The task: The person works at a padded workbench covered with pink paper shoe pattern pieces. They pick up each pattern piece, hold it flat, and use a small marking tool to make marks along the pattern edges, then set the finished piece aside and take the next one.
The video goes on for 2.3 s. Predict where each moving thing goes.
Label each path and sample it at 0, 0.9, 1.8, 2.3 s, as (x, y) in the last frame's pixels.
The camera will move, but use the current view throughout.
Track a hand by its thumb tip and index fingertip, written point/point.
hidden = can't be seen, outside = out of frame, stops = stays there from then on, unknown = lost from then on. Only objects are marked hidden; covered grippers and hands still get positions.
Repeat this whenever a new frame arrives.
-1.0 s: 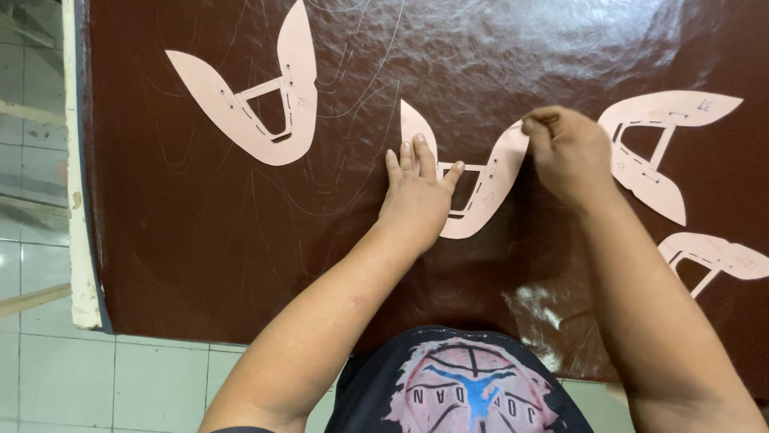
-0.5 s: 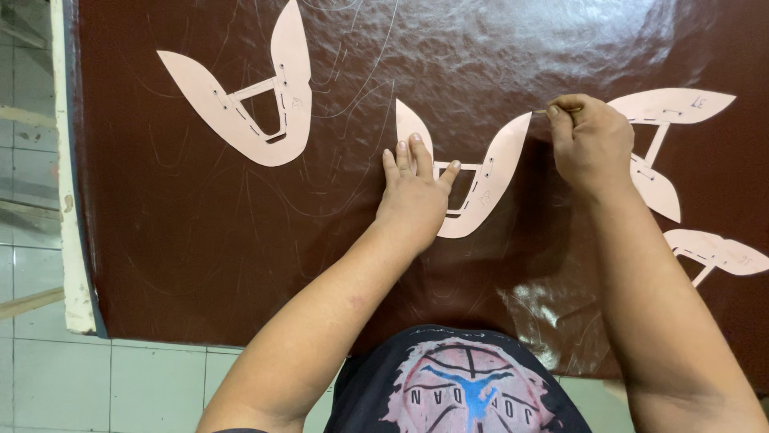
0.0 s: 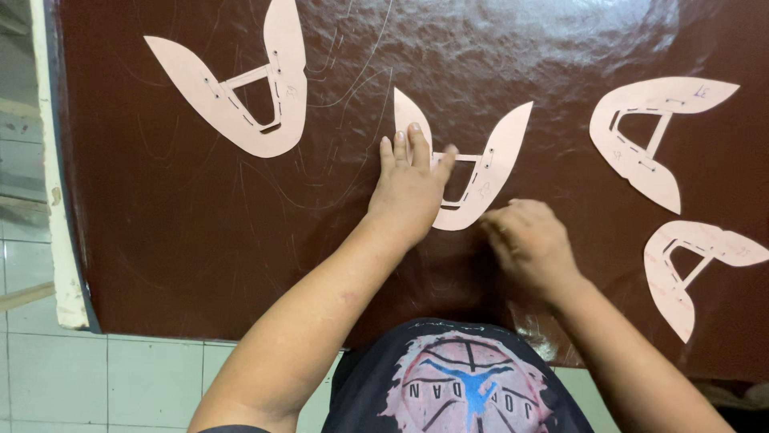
small thin marking tool: (489, 223) (502, 171) (409, 146) (499, 123)
left hand: (426, 184)/(448, 142) (424, 196)/(419, 174) (487, 187)/(484, 155) (423, 191)/(426, 158)
right hand: (485, 226)/(488, 220) (483, 174)/(479, 167) (406, 148)/(405, 146) (492, 126)/(492, 121)

